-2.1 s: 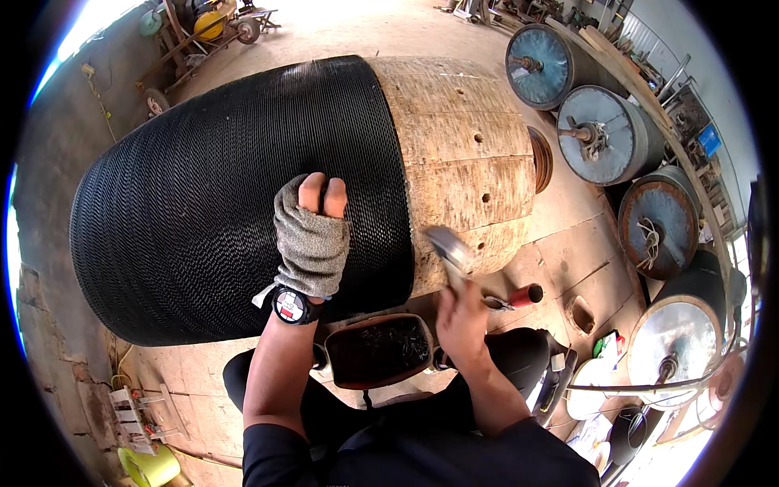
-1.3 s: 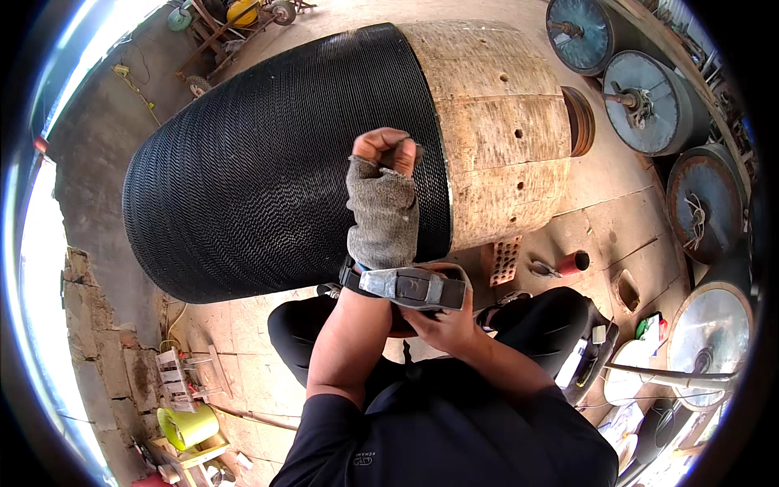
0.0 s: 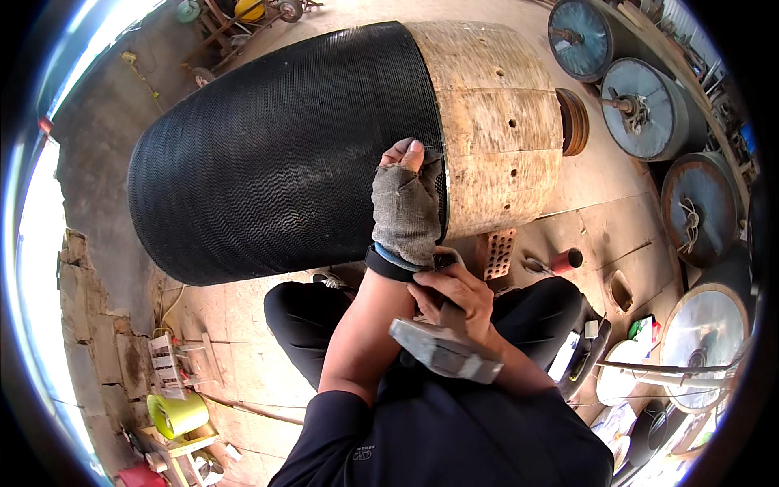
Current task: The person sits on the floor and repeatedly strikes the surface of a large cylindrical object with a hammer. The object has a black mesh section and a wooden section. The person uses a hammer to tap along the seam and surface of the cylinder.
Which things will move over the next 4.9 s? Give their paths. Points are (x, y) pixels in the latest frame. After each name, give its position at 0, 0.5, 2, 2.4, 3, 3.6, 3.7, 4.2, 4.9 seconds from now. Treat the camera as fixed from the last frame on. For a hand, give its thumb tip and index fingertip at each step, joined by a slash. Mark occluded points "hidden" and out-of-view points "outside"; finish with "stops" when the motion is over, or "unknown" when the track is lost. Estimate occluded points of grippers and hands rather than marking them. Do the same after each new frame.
steel hammer with wooden handle: (448, 338) (434, 316) (488, 227) (528, 294) (476, 270) (491, 270) (501, 256) (510, 271) (398, 285)
left hand: (413, 145)/(411, 142) (425, 146)/(419, 142) (396, 129)/(393, 127) (429, 139)/(421, 133) (419, 138)/(412, 135) (456, 148)/(450, 143) (457, 149)/(452, 143) (453, 158)/(449, 141) (478, 200)/(474, 192)
right hand: (412, 290)/(423, 276) (420, 298)/(420, 279) (425, 276)/(428, 267) (429, 332)/(432, 320) (422, 296)/(426, 284) (430, 298)/(440, 281) (432, 296)/(441, 277) (438, 293)/(446, 288) (391, 322)/(391, 304)

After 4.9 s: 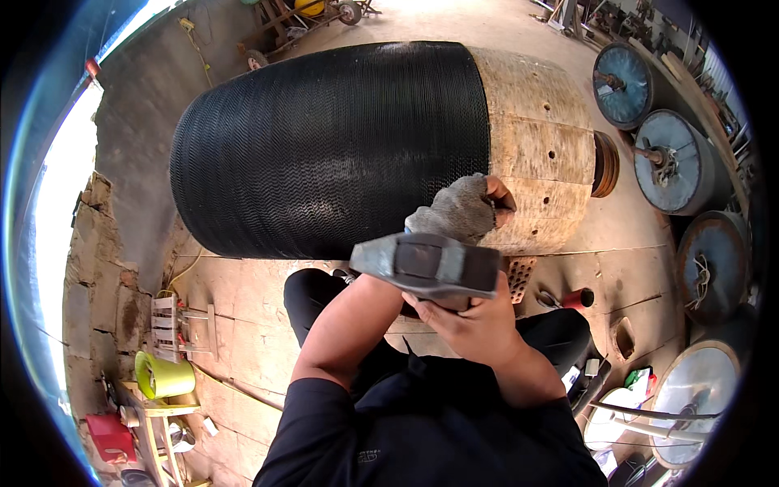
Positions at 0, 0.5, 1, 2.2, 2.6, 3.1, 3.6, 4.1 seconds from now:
steel hammer with wooden handle: (430, 273) (435, 327) (530, 274) (533, 240) (513, 243) (500, 229) (504, 225) (545, 268)
large wooden cylinder with black mesh wrap: (385, 152) (385, 152) (385, 152) (406, 162) (400, 165) stops
left hand: (507, 214)/(505, 207) (501, 197)/(501, 192) (466, 198)/(468, 192) (427, 150)/(439, 139) (473, 208)/(482, 187) (480, 211)/(484, 178) (484, 212)/(479, 174) (455, 312)/(449, 304)
right hand: (416, 305)/(420, 289) (420, 304)/(413, 282) (489, 294)/(490, 283) (516, 266)/(530, 254) (504, 273)/(517, 267) (500, 264)/(510, 257) (508, 262)/(516, 256) (516, 269)/(520, 265)

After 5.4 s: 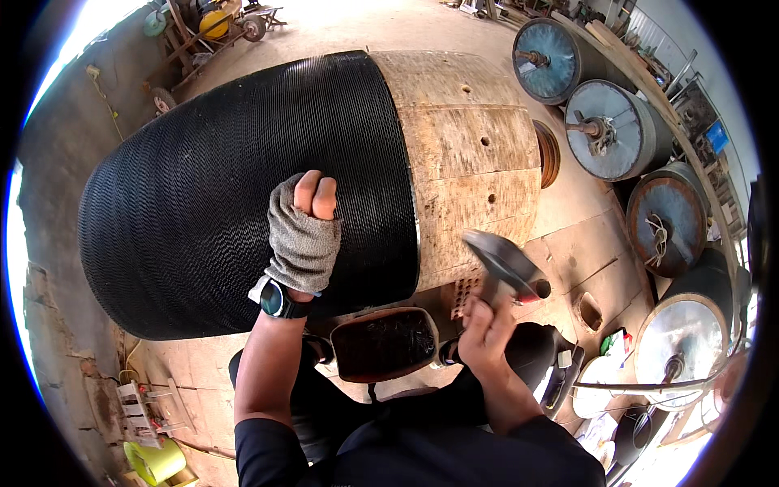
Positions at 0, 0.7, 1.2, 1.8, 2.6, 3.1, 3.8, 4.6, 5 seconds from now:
steel hammer with wooden handle: (499, 270) (498, 277) (454, 242) (442, 258) (445, 274) (442, 269) (453, 275) (522, 339) (480, 297)
left hand: (319, 200)/(327, 176) (318, 185)/(324, 164) (314, 182)/(322, 158) (297, 172)/(313, 138) (406, 264)/(412, 226) (410, 263)/(398, 221) (398, 344)/(386, 347) (337, 228)/(341, 217) (332, 226)/(344, 199)
right hand: (479, 298)/(476, 290) (474, 299)/(471, 296) (453, 284)/(461, 280) (440, 287)/(456, 281) (451, 307)/(456, 298) (455, 307)/(461, 296) (455, 309)/(455, 305) (471, 322)/(467, 314) (462, 314)/(464, 309)

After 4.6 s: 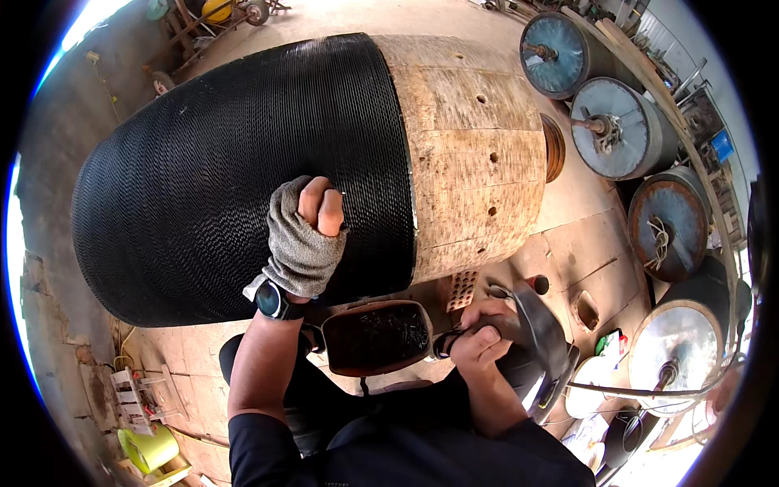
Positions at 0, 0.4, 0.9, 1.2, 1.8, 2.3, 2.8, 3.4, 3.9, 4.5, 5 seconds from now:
steel hammer with wooden handle: (526, 331) (482, 284) (466, 268) (484, 275) (449, 267) (445, 282) (444, 284) (454, 286) (472, 292) (463, 282) (525, 375)
left hand: (329, 203)/(333, 189) (324, 201)/(336, 171) (319, 196)/(331, 167) (321, 184)/(333, 159) (310, 181)/(328, 150) (406, 271)/(414, 251) (411, 271)/(404, 237) (403, 352)/(392, 347) (402, 349)/(398, 346) (333, 246)/(350, 222) (343, 229)/(347, 215)
right hand: (471, 311)/(467, 302) (462, 302)/(465, 296) (458, 297)/(465, 288) (455, 295)/(467, 284) (445, 295)/(457, 293) (448, 316)/(455, 310) (448, 317)/(457, 309) (444, 319)/(451, 306) (449, 323)/(454, 320) (455, 323)/(454, 319) (466, 341)/(467, 331)

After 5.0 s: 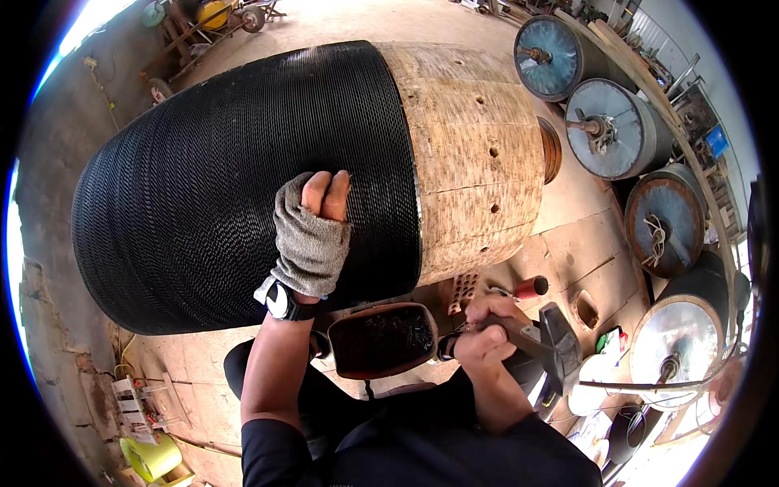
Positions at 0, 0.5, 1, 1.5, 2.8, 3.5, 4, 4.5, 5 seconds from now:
steel hammer with wooden handle: (542, 346) (450, 244) (467, 255) (473, 247) (450, 263) (457, 270) (506, 296) (466, 264) (448, 258)
left hand: (341, 191)/(345, 171) (331, 189)/(342, 165) (327, 186)/(337, 158) (317, 168)/(328, 148) (418, 295)/(415, 254) (416, 348)/(410, 344) (414, 345)/(403, 347) (417, 343)/(410, 338) (338, 246)/(351, 228)
right hand: (474, 310)/(474, 301) (450, 287)/(458, 285) (452, 284)/(461, 278) (458, 283)/(450, 291) (454, 301)/(463, 293) (454, 304)/(454, 303) (463, 311)/(463, 305) (447, 304)/(453, 295) (442, 310)/(448, 303)

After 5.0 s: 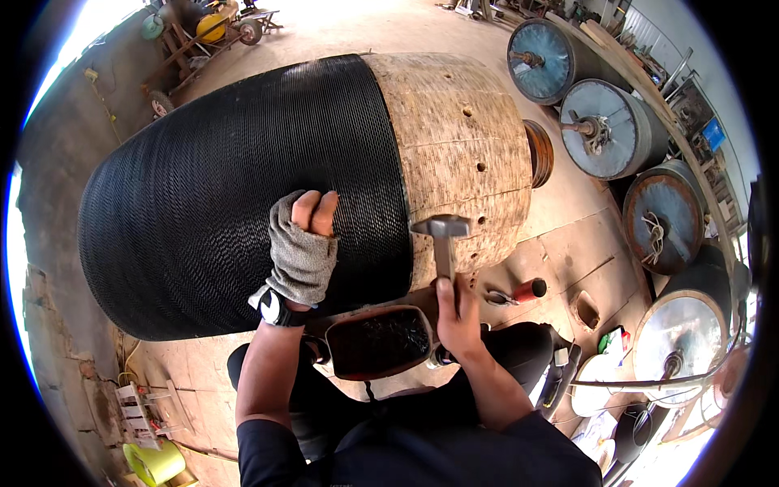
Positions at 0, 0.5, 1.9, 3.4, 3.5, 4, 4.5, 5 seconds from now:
steel hammer with wooden handle: (443, 243) (512, 298) (447, 268) (479, 282) (436, 259) (508, 312) (441, 254) (490, 303)
left hand: (327, 220)/(340, 199) (327, 216)/(339, 184) (401, 251)/(409, 223) (407, 346)/(400, 346) (401, 341)/(394, 348) (414, 342)/(406, 341) (339, 229)/(346, 214) (331, 214)/(340, 192)
right hand: (437, 297)/(444, 290) (472, 300)/(470, 293) (444, 302)/(456, 302) (462, 304)/(462, 296) (444, 297)/(450, 290) (466, 308)/(463, 305) (444, 294)/(454, 290) (463, 307)/(464, 301)

